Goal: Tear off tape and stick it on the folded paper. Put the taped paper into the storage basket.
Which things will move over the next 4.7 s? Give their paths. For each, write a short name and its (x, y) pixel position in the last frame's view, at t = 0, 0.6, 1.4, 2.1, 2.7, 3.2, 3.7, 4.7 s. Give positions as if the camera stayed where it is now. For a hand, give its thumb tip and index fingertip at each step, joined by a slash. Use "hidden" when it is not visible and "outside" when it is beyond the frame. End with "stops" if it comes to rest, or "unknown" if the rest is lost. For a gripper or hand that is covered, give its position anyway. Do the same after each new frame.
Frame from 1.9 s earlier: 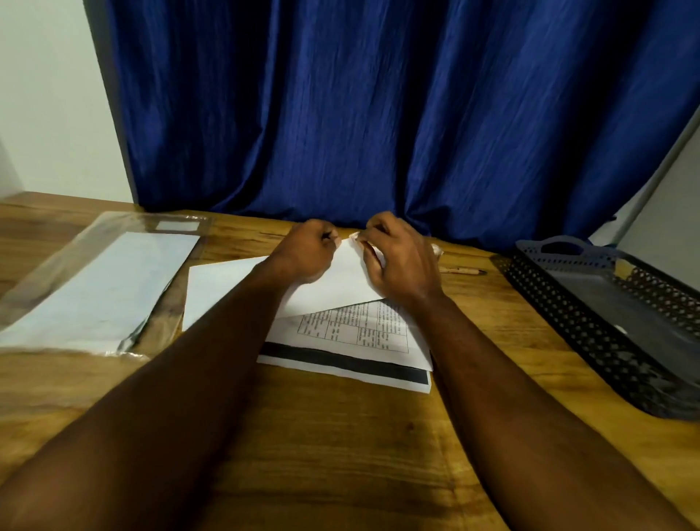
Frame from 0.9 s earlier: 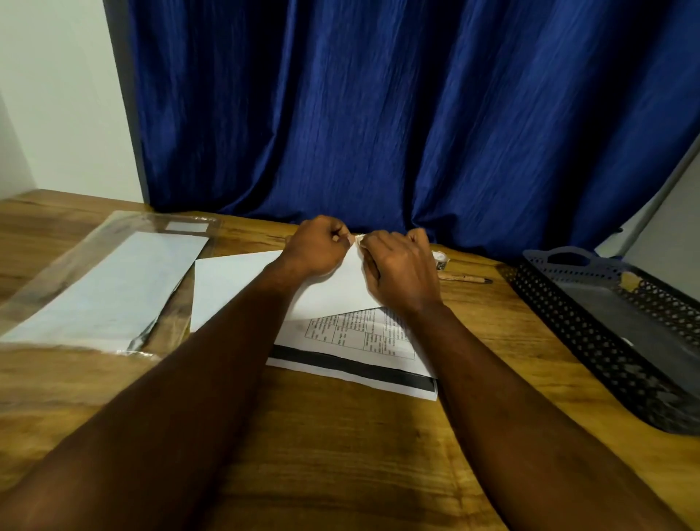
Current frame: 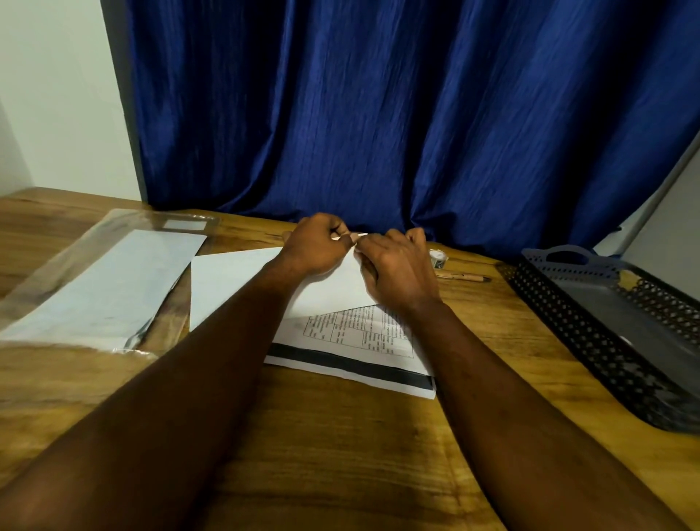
white envelope: (300, 284) (299, 283) (303, 278) (303, 279) (354, 235) (349, 233) (381, 264) (595, 246)
small stamp-like piece of tape: (357, 239) (358, 240) (373, 240) (375, 246) (419, 235) (408, 241) (425, 317) (644, 308)
left hand: (356, 232)/(348, 243) (350, 229)/(344, 239) (380, 244)/(365, 239) (377, 264)/(359, 238) (355, 227)/(326, 205) (325, 227)/(283, 207) (356, 249)/(348, 202) (500, 251)/(489, 254)
right hand: (364, 254)/(362, 253) (382, 244)/(380, 250) (377, 230)/(366, 240) (379, 240)/(369, 246) (411, 237)/(408, 233) (410, 241)/(399, 237) (395, 247)/(391, 254) (621, 238)/(611, 237)

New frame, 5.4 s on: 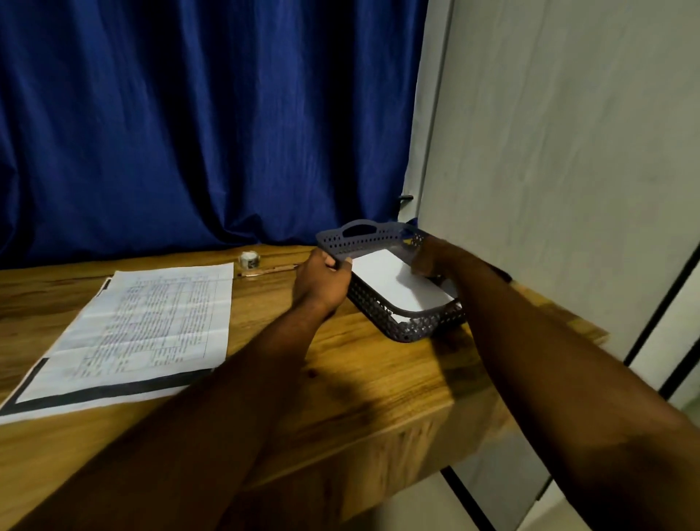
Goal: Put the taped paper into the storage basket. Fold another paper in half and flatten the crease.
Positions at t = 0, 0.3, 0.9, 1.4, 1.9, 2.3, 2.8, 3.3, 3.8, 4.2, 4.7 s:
white sheet with printed table: (151, 320) (151, 320) (171, 322) (159, 323) (162, 325) (161, 323) (159, 330) (147, 340) (161, 333) (167, 341) (169, 344)
left hand: (348, 255)/(337, 264) (332, 248)/(322, 257) (147, 274)/(125, 280) (132, 287)/(101, 277) (143, 297)/(96, 256) (138, 297)/(98, 252) (109, 301)/(123, 297) (139, 303)/(128, 300) (144, 303)/(145, 267) (141, 286)/(146, 292) (147, 305)/(145, 290)
right hand: (413, 268)/(412, 254) (367, 243)/(368, 240) (208, 292)/(229, 279) (190, 291)/(209, 277) (191, 293)/(206, 278) (191, 291)/(207, 277) (195, 285)/(207, 248) (140, 304)/(145, 287) (186, 295)/(200, 277) (184, 291)/(190, 281) (179, 302)/(191, 279)

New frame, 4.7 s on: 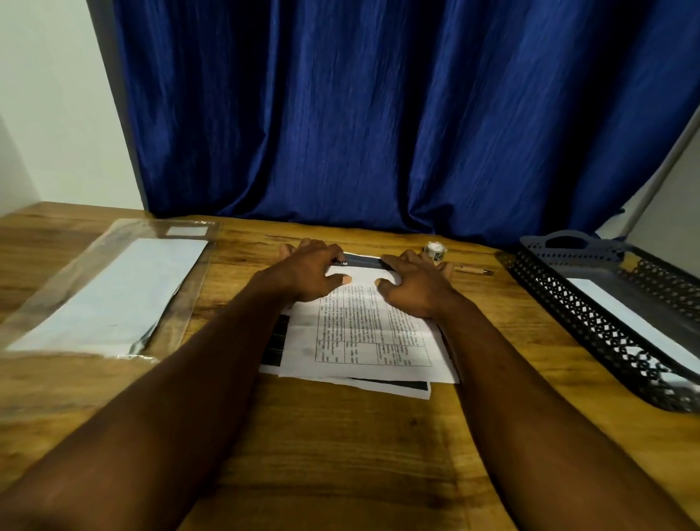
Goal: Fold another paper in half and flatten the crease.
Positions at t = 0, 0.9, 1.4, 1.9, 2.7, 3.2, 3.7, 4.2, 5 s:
white sheet with printed table: (365, 319) (365, 299) (350, 297) (367, 298) (365, 288) (352, 284) (365, 284) (366, 287) (364, 275)
left hand: (349, 275)/(345, 260) (342, 282)/(346, 278) (339, 276)/(343, 275) (350, 276)/(344, 252) (340, 280)/(345, 277) (350, 283)/(346, 279) (356, 286)/(350, 262) (359, 290)/(345, 266) (349, 289)/(352, 246)
right hand: (376, 279)/(382, 258) (395, 283)/(382, 275) (355, 271)/(355, 258) (395, 277)/(398, 261) (399, 284)/(387, 277) (362, 281)/(354, 267) (381, 286)/(391, 262) (377, 293)/(389, 269) (377, 290)/(386, 262)

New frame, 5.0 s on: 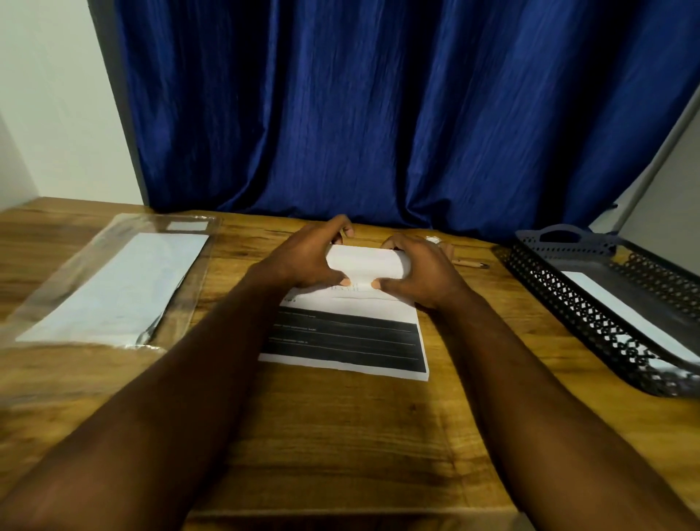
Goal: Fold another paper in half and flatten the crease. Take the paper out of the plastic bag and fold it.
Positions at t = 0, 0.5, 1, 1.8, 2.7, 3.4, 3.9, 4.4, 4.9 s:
white sheet with printed table: (363, 268) (362, 273) (354, 264) (360, 268) (340, 274) stops
clear plastic bag of envelopes: (124, 285) (124, 285) (124, 285) (124, 285) (180, 276) (157, 281) stops
left hand: (349, 282)/(351, 240) (339, 271)/(344, 272) (348, 265)/(344, 248) (343, 246)/(321, 221) (215, 283)/(207, 272) (159, 347)/(199, 284) (183, 277)/(180, 283) (184, 276)/(189, 276) (173, 275)/(176, 279)
right hand: (376, 283)/(385, 256) (390, 273)/(384, 269) (352, 270)/(348, 255) (381, 265)/(389, 253) (243, 293)/(238, 276) (202, 319)/(212, 275) (194, 317)/(177, 294) (198, 313)/(192, 299) (188, 283)/(180, 279)

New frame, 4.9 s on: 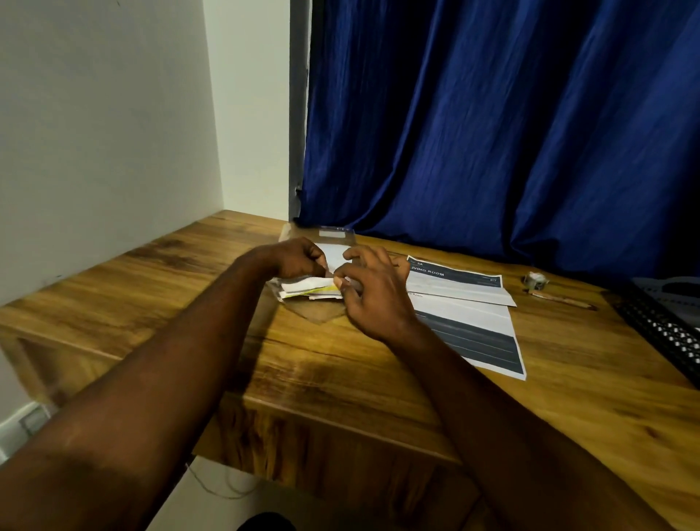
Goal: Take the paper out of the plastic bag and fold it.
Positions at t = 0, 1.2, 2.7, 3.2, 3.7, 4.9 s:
white sheet with printed table: (457, 289) (457, 289) (457, 289) (457, 289) (457, 289) (477, 288)
white envelope: (319, 269) (333, 266) (414, 220) (444, 225) (445, 269) (374, 281)
left hand: (323, 274)/(323, 277) (330, 295)/(340, 279) (307, 295)/(311, 288) (401, 231)/(384, 187) (447, 239)/(425, 226) (457, 264)/(421, 258)
right hand: (341, 279)/(335, 276) (368, 275)/(360, 275) (494, 244)/(492, 230) (499, 275)/(488, 260) (497, 288)/(490, 281) (481, 279)/(484, 269)

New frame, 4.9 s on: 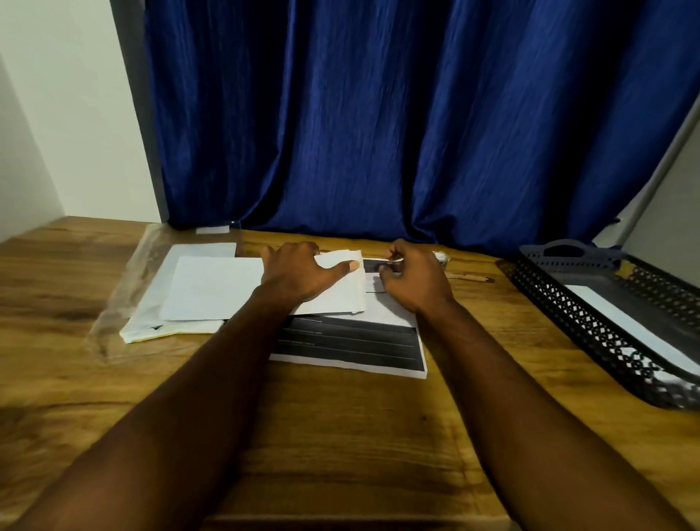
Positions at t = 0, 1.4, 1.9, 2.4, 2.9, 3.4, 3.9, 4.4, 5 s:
white sheet with printed table: (374, 282) (387, 287) (395, 293) (397, 293) (385, 294) (378, 288) (369, 286) hidden hidden
left hand: (354, 256)/(319, 252) (322, 249)/(312, 262) (317, 246)/(309, 262) (327, 252)/(325, 266) (323, 246)/(321, 258) (328, 245)/(326, 257) (329, 243)/(328, 253) (329, 239)/(329, 252) (331, 239)/(331, 246)
right hand: (382, 269)/(384, 257) (373, 277)/(385, 286) (375, 284)/(376, 278) (374, 286)/(371, 278) (383, 279)/(384, 278) (374, 274)/(378, 256) (368, 274)/(369, 269) (361, 280)/(361, 267) (350, 287)/(363, 259)

